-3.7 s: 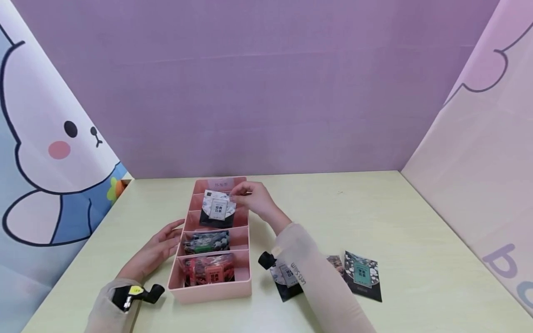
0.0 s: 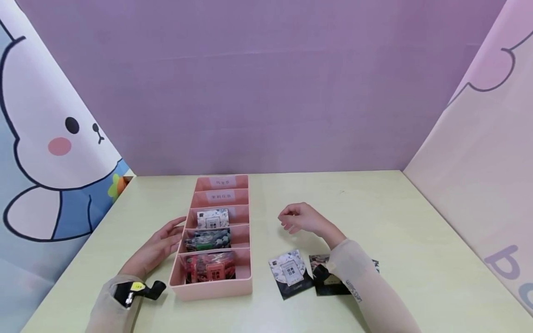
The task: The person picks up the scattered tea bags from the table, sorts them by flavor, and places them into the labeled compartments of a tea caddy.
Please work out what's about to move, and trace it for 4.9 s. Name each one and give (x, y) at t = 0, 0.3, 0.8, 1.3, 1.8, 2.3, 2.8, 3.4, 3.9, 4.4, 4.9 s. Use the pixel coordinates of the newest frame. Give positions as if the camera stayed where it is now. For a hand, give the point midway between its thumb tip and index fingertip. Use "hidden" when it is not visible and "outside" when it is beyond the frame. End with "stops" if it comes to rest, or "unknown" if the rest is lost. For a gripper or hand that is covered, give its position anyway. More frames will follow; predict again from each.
white and black tea packet: (291, 274) (291, 274) (291, 274) (291, 274) (292, 275) (290, 272) (288, 262) (288, 250) (288, 243) (284, 230) (278, 216)
right hand: (278, 220) (285, 227) (288, 240) (288, 247) (294, 256) (295, 256) (290, 246) (290, 232) (291, 225) (288, 214) (284, 202)

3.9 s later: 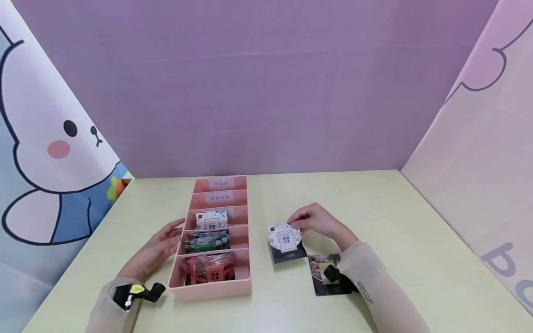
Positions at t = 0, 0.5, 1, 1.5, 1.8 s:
white and black tea packet: (286, 242) (283, 230) (276, 217) (264, 210) (253, 203)
right hand: (289, 225) (286, 214) (282, 202) (272, 195) (264, 192)

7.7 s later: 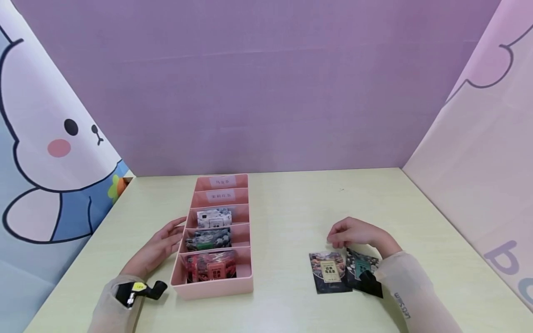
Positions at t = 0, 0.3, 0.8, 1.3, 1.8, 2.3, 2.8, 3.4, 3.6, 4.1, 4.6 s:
dark tea packet with yellow label: (330, 272) (330, 272) (331, 273) (329, 274) (325, 270) (323, 265) (321, 262) (317, 250) (316, 242) (302, 217) (288, 199)
right hand: (328, 242) (328, 247) (329, 257) (329, 262) (324, 254) (323, 246) (322, 242) (322, 232) (321, 225) (310, 203) (299, 186)

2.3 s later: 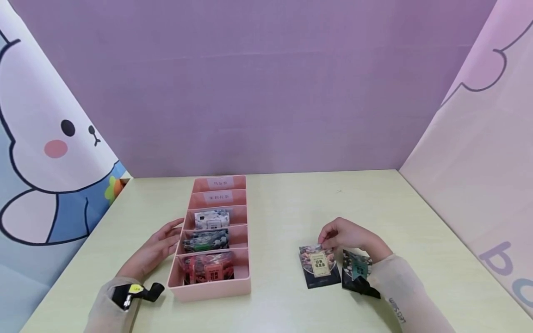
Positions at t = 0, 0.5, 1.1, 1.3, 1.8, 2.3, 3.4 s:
dark tea packet with yellow label: (320, 265) (318, 263) (314, 251) (313, 243) (299, 218) (286, 200) (251, 173)
right hand: (320, 247) (319, 243) (319, 233) (319, 226) (308, 204) (297, 187) (262, 162)

